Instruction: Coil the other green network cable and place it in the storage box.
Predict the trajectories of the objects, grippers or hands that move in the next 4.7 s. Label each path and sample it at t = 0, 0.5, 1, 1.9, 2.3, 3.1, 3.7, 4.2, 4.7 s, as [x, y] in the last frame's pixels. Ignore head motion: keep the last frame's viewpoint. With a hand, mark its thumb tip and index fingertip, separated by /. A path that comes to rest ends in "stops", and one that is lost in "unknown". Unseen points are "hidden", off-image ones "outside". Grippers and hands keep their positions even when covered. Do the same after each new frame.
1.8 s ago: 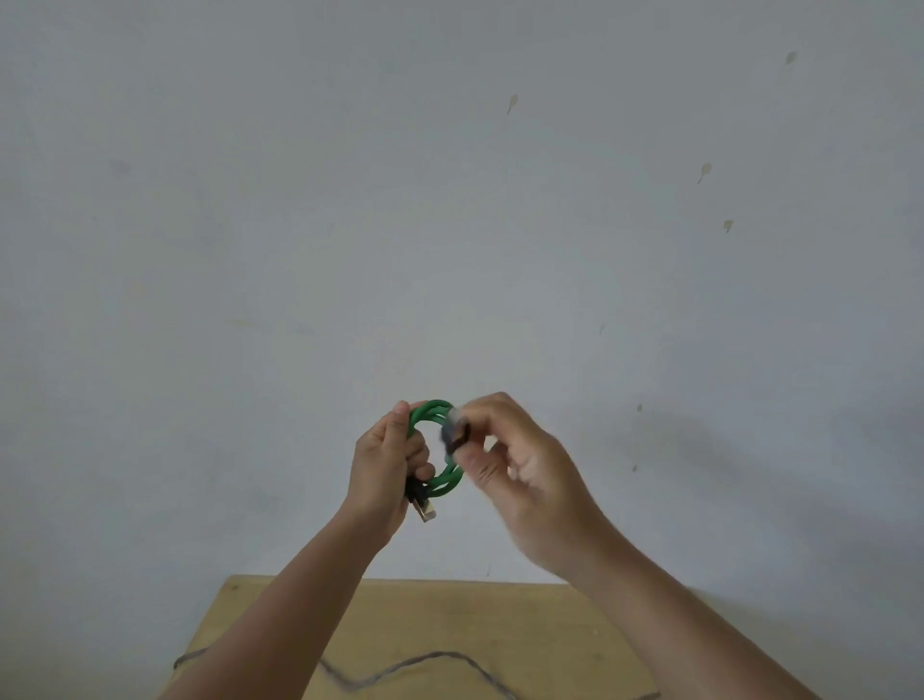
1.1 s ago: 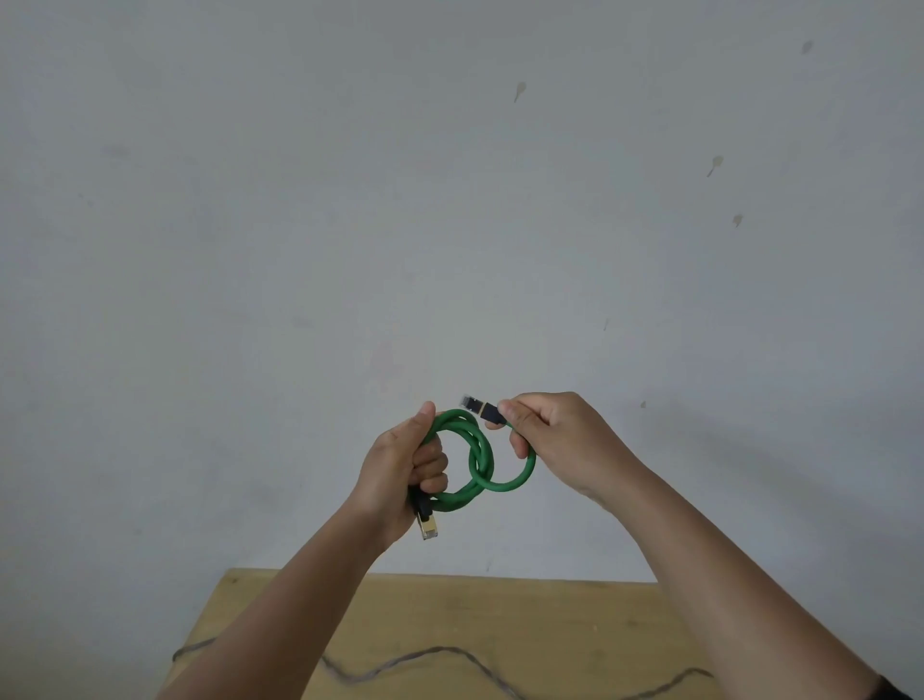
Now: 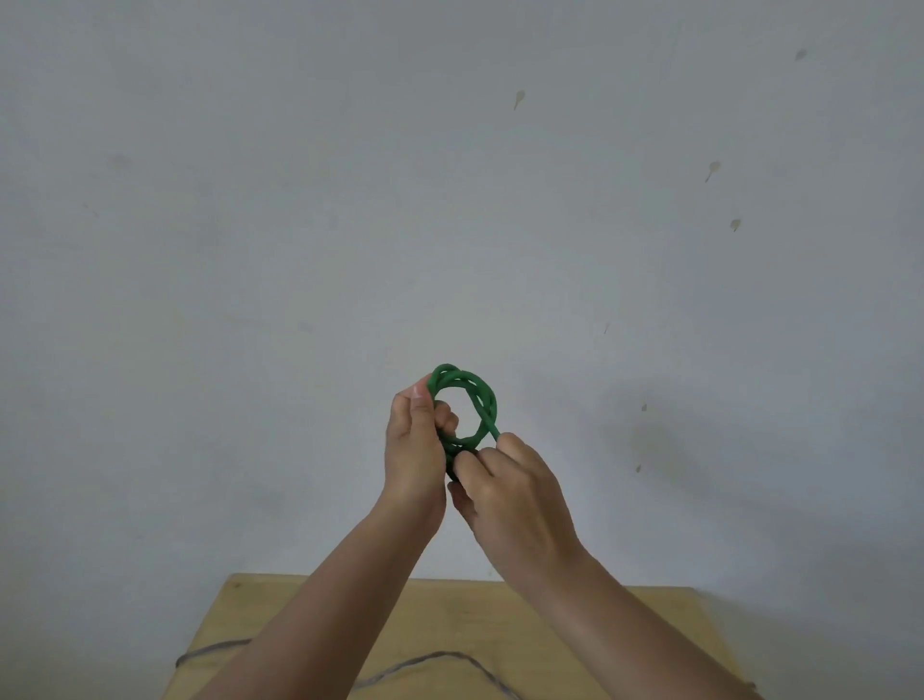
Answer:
green network cable: [462, 413] [449, 417] [463, 411] [468, 427] [490, 422] [489, 452] [457, 517] outside outside
left hand: [419, 386]/[448, 387] [403, 384]/[434, 390] [411, 375]/[440, 392] [421, 386]/[459, 387] [439, 393]/[469, 393] [442, 411]/[469, 420] [415, 475]/[452, 468] outside outside
right hand: [469, 484]/[472, 495] [454, 477]/[454, 441] [449, 465]/[534, 379] [476, 443]/[474, 433] [490, 446]/[494, 428] [480, 443]/[483, 432] [464, 505]/[463, 461] outside/[461, 684] outside

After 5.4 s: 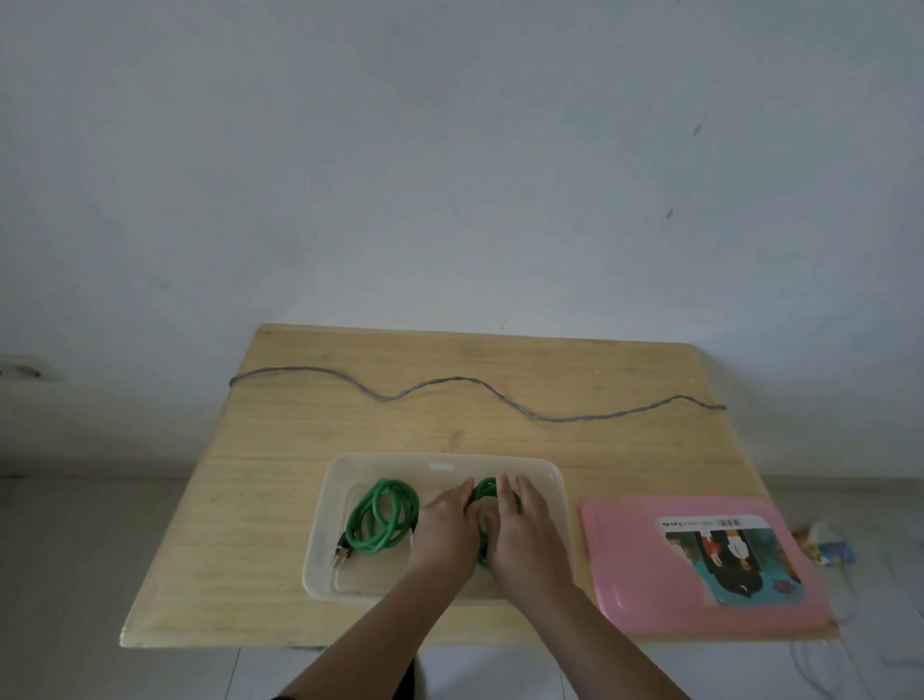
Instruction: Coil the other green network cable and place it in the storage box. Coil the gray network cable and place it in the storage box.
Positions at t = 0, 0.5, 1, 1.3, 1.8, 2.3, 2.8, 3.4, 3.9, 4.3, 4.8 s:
gray network cable: [469, 380] [469, 380] [469, 380] [469, 380] [468, 391] [455, 381] [471, 353] [481, 134] [459, 198] [525, 156] [451, 101]
left hand: [469, 496]/[468, 471] [455, 499]/[456, 482] [228, 382]/[238, 374] [187, 384]/[188, 365] [224, 376]/[226, 388] [227, 298]/[244, 311] [246, 252]/[245, 273] [370, 38]/[407, 64] [423, 28]/[478, 46] [492, 76]/[535, 152] outside
right hand: [491, 509]/[502, 466] [488, 503]/[489, 479] [333, 403]/[343, 368] [288, 396]/[291, 361] [292, 400]/[280, 371] [276, 290]/[280, 301] [278, 242]/[280, 251] [505, 154]/[492, 147] [481, 159]/[504, 188] [500, 92]/[519, 96] [500, 142]/[475, 161]

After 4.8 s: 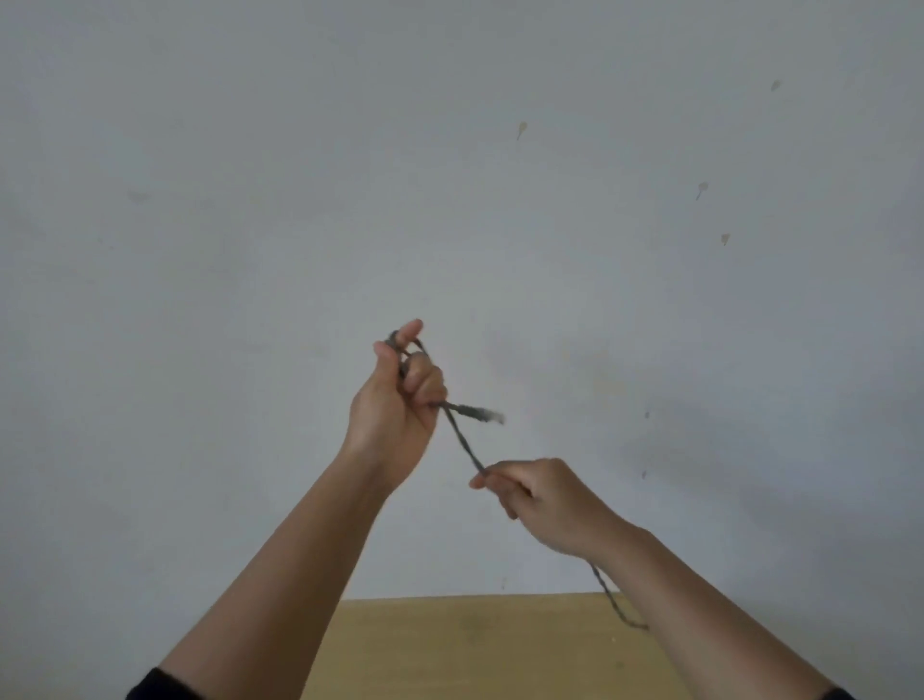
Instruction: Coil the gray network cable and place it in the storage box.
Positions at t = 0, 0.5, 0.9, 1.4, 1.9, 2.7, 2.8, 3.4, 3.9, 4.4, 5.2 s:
gray network cable: [445, 408] [504, 479] [479, 426] [481, 454] [457, 389] [484, 472] [492, 489] [484, 447] [398, 369] [466, 477] [427, 464]
left hand: [388, 337]/[432, 332] [494, 459]/[543, 497] [446, 377]/[500, 405] [478, 434]/[501, 460] [408, 353]/[464, 350] [488, 435]/[511, 486] [492, 442]/[516, 500] [461, 410]/[482, 448] [350, 352]/[376, 343] [458, 439]/[487, 494] [399, 415]/[410, 440]
right hand: [490, 470]/[470, 482] [495, 457]/[511, 456] [513, 436]/[493, 444] [485, 470]/[502, 475] [506, 414]/[486, 420] [490, 455]/[506, 446] [493, 456]/[510, 445] [499, 419]/[501, 442] [500, 445]/[474, 445] [464, 471]/[480, 468] [531, 430]/[502, 418]

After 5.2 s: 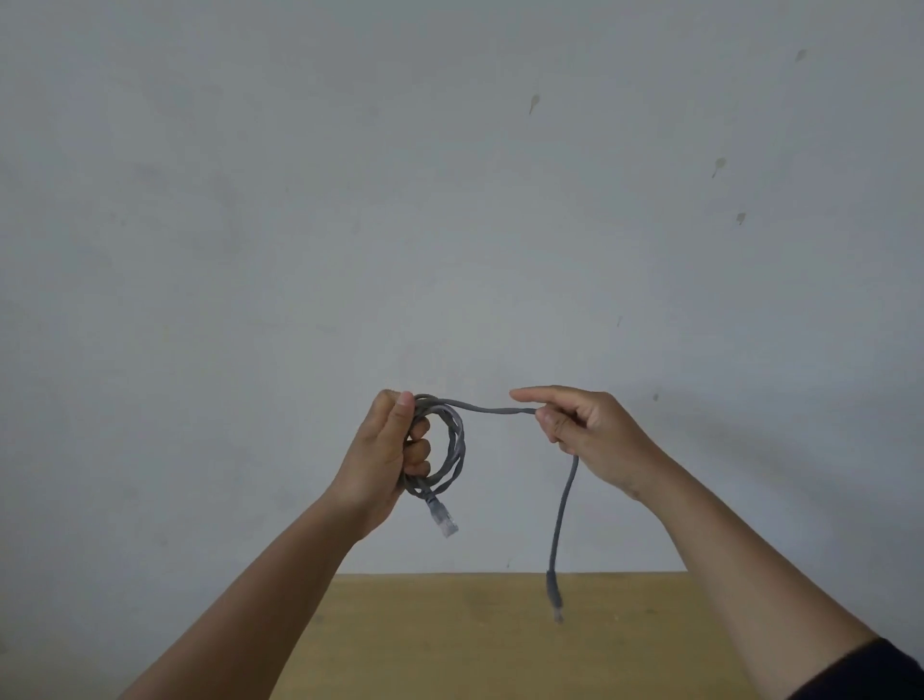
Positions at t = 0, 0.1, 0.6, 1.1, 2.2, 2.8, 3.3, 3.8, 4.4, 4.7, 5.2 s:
gray network cable: [435, 443] [437, 445] [399, 403] [473, 463] [435, 431] [395, 436] [429, 456] [396, 403] [446, 414] [446, 417] [453, 423]
left hand: [408, 391]/[419, 416] [411, 393]/[437, 394] [365, 355]/[394, 352] [439, 413]/[476, 412] [396, 408]/[419, 399] [347, 406]/[373, 391] [389, 397]/[426, 399] [344, 383]/[368, 360] [384, 383]/[414, 359] [386, 384]/[419, 366] [395, 388]/[426, 373]
right hand: [539, 408]/[511, 396] [539, 407]/[510, 393] [537, 427]/[535, 448] [574, 364]/[568, 384] [462, 435]/[466, 366] [449, 424]/[443, 424] [496, 410]/[470, 407] [466, 454]/[442, 441] [439, 445]/[439, 449] [463, 437]/[481, 429] [465, 440]/[486, 449]

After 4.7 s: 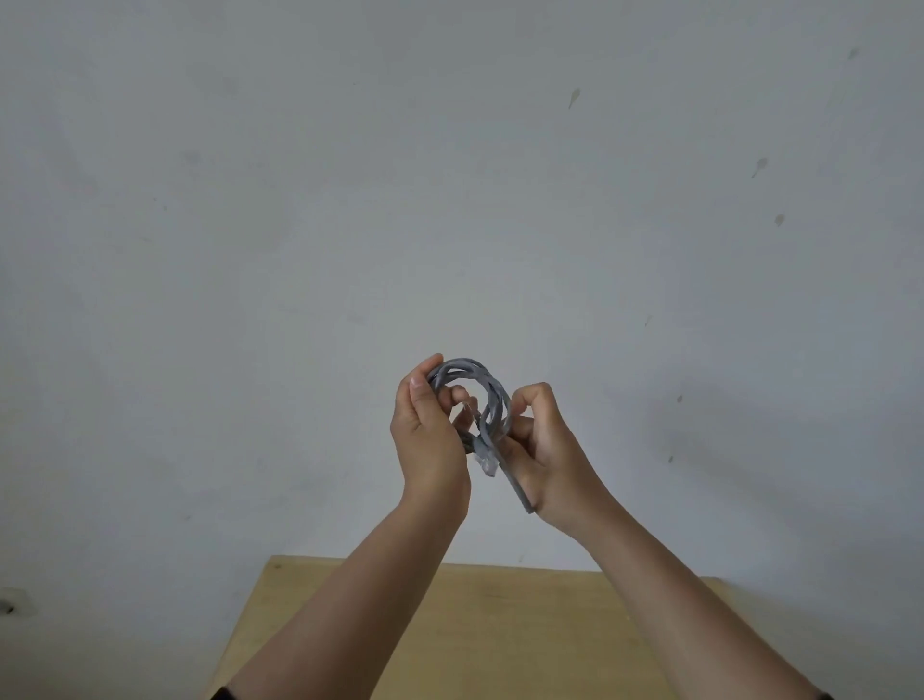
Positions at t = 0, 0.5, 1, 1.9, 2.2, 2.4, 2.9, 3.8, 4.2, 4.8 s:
gray network cable: [475, 408] [481, 415] [485, 423] [468, 459] [488, 468] [493, 472] [478, 461] [458, 514] [462, 642] outside
left hand: [417, 373]/[450, 356] [426, 378]/[456, 364] [438, 377]/[470, 370] [428, 408]/[461, 412] [445, 416]/[479, 428] [451, 419]/[485, 431] [437, 409]/[470, 411] [423, 453]/[457, 461] [445, 594]/[451, 564] outside
right hand: [490, 429]/[510, 421] [492, 432]/[513, 442] [478, 437]/[464, 417] [500, 422]/[503, 428] [500, 416]/[502, 420] [499, 423]/[497, 416] [486, 435]/[487, 434] [474, 482]/[454, 455] [484, 600]/[475, 567] outside

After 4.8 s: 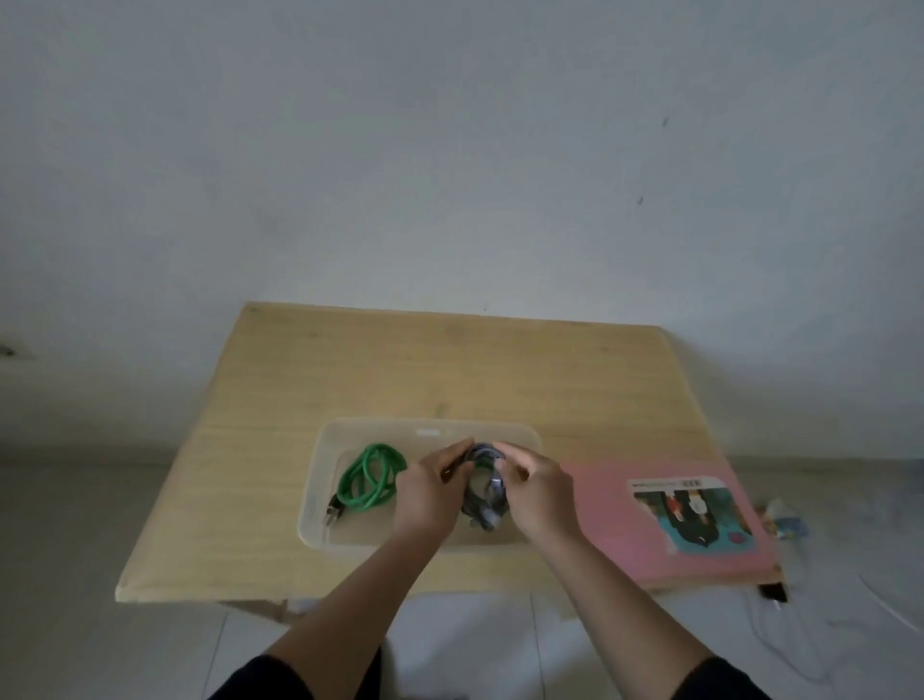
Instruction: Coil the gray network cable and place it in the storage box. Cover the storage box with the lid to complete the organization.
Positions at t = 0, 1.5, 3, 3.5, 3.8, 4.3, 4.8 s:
pink lid with picture label: [667, 520] [667, 520] [600, 475] [429, 487] [433, 474] [425, 485] [423, 484]
clear plastic storage box: [426, 485] [426, 485] [426, 485] [426, 485] [426, 485] [423, 519] [419, 555]
left hand: [469, 460]/[469, 437] [613, 495]/[605, 470] [501, 485]/[479, 453] [334, 499]/[316, 468] [344, 481]/[329, 456] [334, 496]/[322, 465] [336, 491]/[327, 457]
right hand: [501, 457]/[494, 440] [619, 499]/[623, 483] [660, 485]/[688, 456] [495, 497]/[520, 480] [502, 490]/[526, 475] [500, 501]/[525, 480] [499, 503]/[522, 472]

